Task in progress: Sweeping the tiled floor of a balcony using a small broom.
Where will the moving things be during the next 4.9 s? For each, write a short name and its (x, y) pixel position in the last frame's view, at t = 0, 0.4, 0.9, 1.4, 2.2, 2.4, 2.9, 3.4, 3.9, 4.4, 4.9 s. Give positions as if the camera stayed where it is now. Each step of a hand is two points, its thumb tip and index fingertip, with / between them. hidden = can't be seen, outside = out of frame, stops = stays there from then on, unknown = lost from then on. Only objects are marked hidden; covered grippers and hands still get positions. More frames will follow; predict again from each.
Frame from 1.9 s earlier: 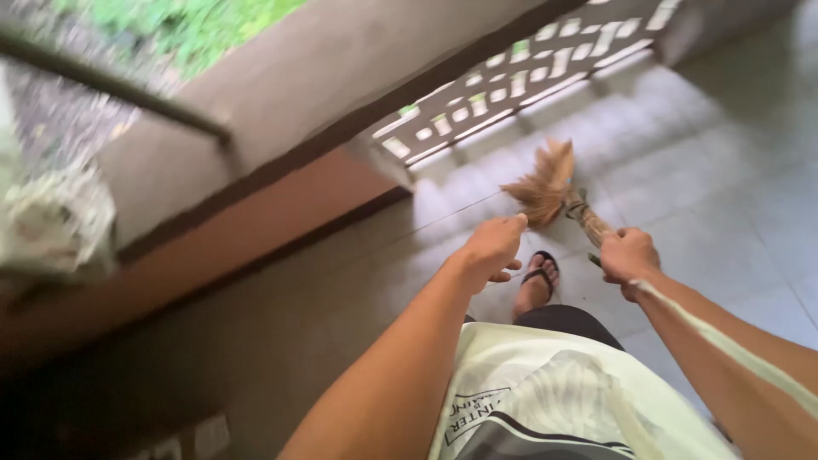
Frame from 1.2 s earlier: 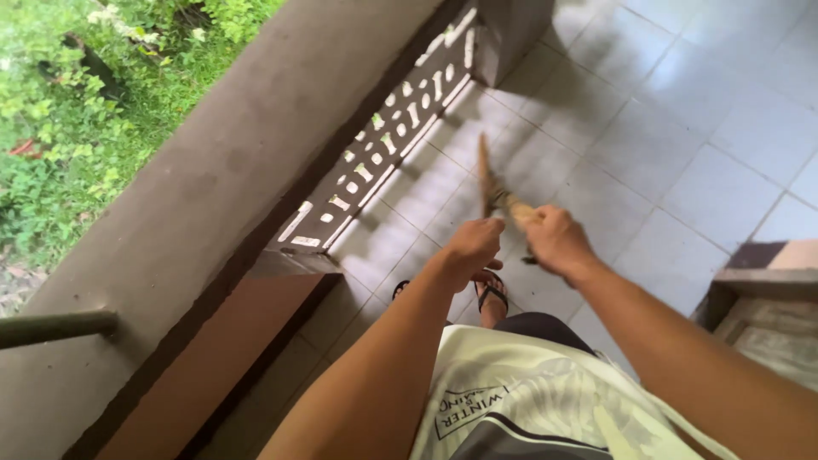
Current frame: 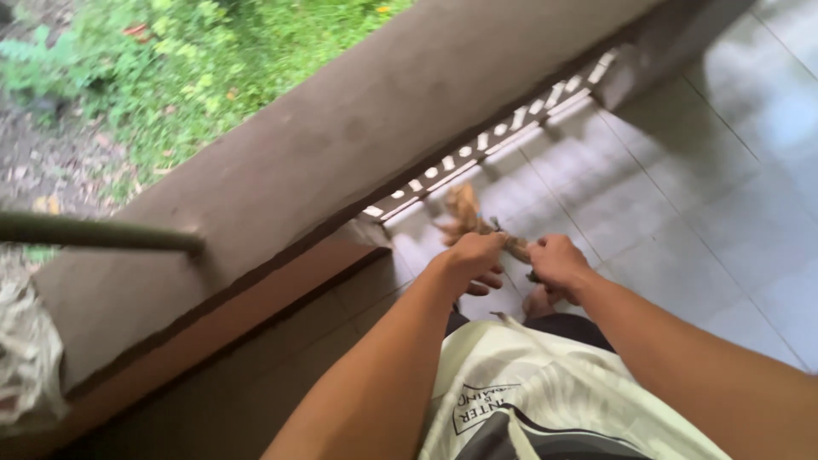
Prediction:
small straw broom: (492, 233) (644, 198) (634, 188) (422, 255) (650, 173) (639, 195) (424, 259) (570, 193) (647, 194) (479, 279) (594, 235)
left hand: (505, 235)/(503, 254) (711, 217)/(691, 247) (611, 216)/(599, 237) (474, 243)/(486, 259) (580, 227)/(570, 243) (590, 228)/(584, 247) (487, 243)/(487, 263) (512, 240)/(510, 261) (602, 226)/(593, 250) (555, 264)/(562, 273) (550, 313)/(556, 330)
right hand: (530, 244)/(532, 250) (662, 225)/(664, 241) (654, 217)/(654, 230) (478, 252)/(479, 266) (660, 208)/(665, 214) (648, 221)/(644, 237) (499, 248)/(496, 265) (604, 219)/(599, 234) (667, 219)/(663, 237) (544, 275)/(541, 288) (632, 243)/(634, 259)

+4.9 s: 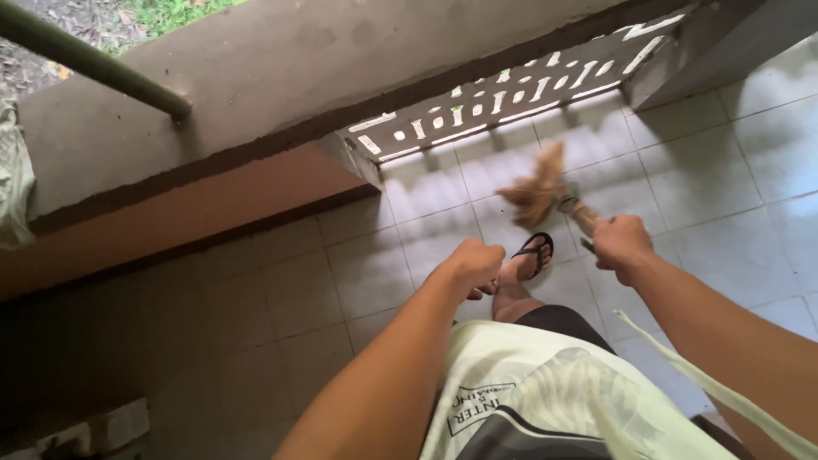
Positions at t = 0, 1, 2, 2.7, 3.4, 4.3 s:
small straw broom: (566, 203) (300, 365) (525, 321) (613, 369) (445, 382) (399, 391)
left hand: (498, 256)/(499, 274) (355, 357)/(368, 362) (513, 353)/(513, 356) (572, 406)/(562, 411) (466, 422)/(469, 425) (412, 434)/(420, 431)
right hand: (598, 218)/(596, 235) (349, 365)/(362, 370) (567, 356)/(568, 361) (642, 415)/(631, 415) (479, 412)/(482, 397) (442, 405)/(455, 414)

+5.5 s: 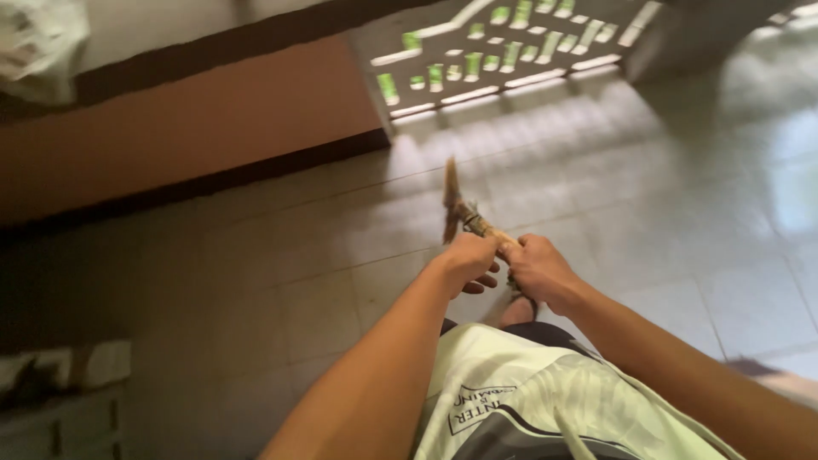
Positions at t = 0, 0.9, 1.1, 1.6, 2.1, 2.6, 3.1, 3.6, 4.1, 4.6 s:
small straw broom: (469, 217) (411, 249) (492, 237) (601, 224) (469, 222) (328, 266) (464, 242) (614, 227) (490, 210) (353, 243)
left hand: (500, 241)/(504, 257) (442, 256)/(449, 268) (496, 249)/(497, 263) (561, 235)/(560, 244) (482, 237)/(488, 248) (384, 251)/(396, 260) (529, 242)/(530, 259) (623, 239)/(608, 251) (499, 232)/(499, 244) (409, 252)/(411, 258)
right hand: (504, 244)/(507, 261) (468, 261)/(475, 274) (535, 257)/(538, 271) (628, 250)/(624, 271) (509, 241)/(510, 259) (381, 266)/(383, 282) (523, 270)/(522, 277) (631, 243)/(625, 264) (517, 226)/(519, 248) (408, 247)/(409, 256)

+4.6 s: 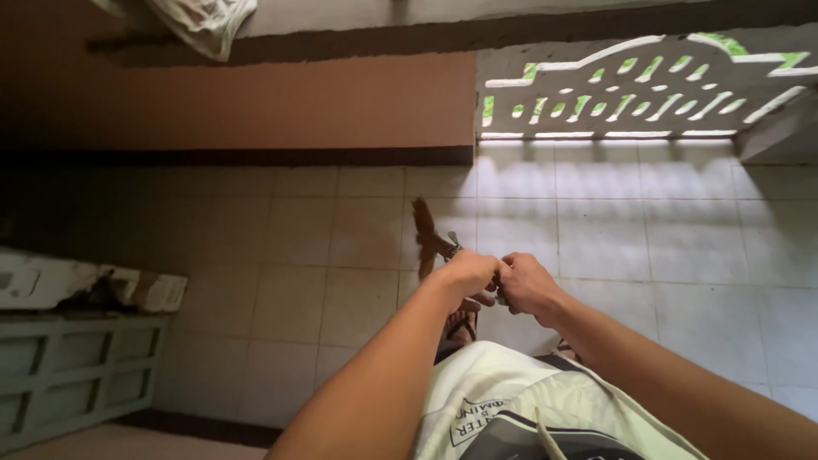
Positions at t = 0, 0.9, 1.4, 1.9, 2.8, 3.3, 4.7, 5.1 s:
small straw broom: (444, 248) (721, 307) (654, 281) (466, 254) (667, 307) (664, 291) (593, 296) (713, 313)
left hand: (505, 272)/(501, 278) (712, 312)/(696, 320) (654, 297)/(641, 305) (515, 271)/(517, 285) (658, 319)/(650, 330) (659, 324)/(648, 337) (619, 302)/(613, 311) (706, 314)/(690, 326)
right hand: (499, 267)/(494, 276) (747, 325)/(733, 348) (669, 289)/(662, 318) (512, 272)/(509, 287) (705, 342)/(704, 359) (699, 330)/(689, 350) (642, 328)/(635, 345) (751, 353)/(737, 372)

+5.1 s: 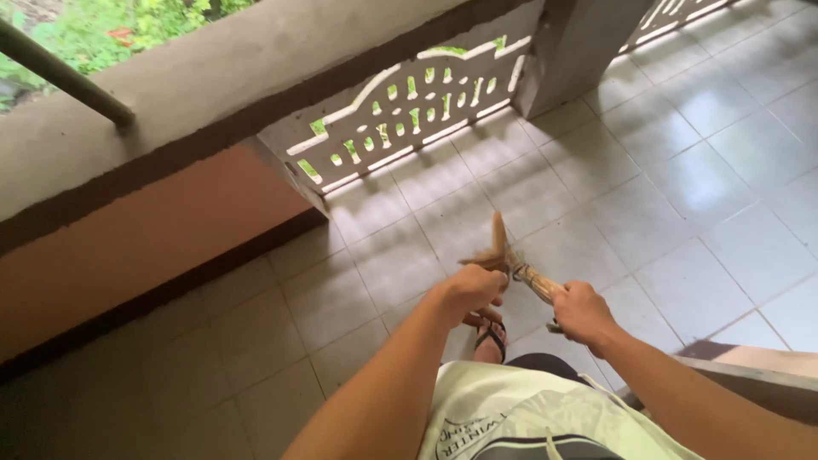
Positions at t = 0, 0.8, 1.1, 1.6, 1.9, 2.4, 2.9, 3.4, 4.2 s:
small straw broom: (518, 270) (318, 327) (274, 379) (392, 319) (483, 276) (516, 277) (355, 314) (301, 372) (519, 277)
left hand: (502, 280)/(504, 292) (361, 323)/(376, 329) (327, 355)/(339, 364) (445, 329)/(448, 341) (497, 302)/(498, 315) (508, 304)/(511, 321) (395, 326)/(408, 332) (348, 357)/(359, 371) (513, 288)/(517, 288)
right hand: (553, 288)/(556, 306) (366, 318)/(381, 328) (331, 357)/(344, 370) (446, 327)/(451, 332) (526, 290)/(530, 307) (541, 295)/(547, 310) (396, 317)/(412, 329) (355, 354)/(367, 359) (546, 288)/(553, 315)

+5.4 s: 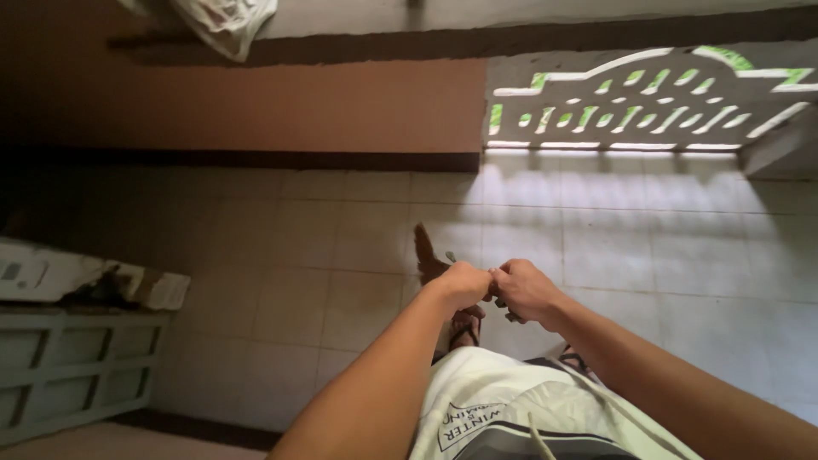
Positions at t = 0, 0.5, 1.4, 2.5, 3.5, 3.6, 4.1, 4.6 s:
small straw broom: (442, 268) (489, 277) (648, 290) (471, 270) (643, 290) (598, 273) (431, 244) (491, 238)
left hand: (493, 277)/(494, 293) (528, 294)/(531, 302) (621, 325)/(617, 338) (527, 293)/(522, 300) (623, 320)/(617, 327) (601, 309)/(598, 317) (485, 263)/(489, 277) (537, 251)/(537, 265)
right hand: (491, 269)/(490, 295) (544, 289)/(539, 309) (663, 311)/(658, 330) (525, 288)/(527, 294) (655, 308)/(648, 330) (618, 301)/(615, 315) (488, 260)/(485, 269) (553, 263)/(551, 266)

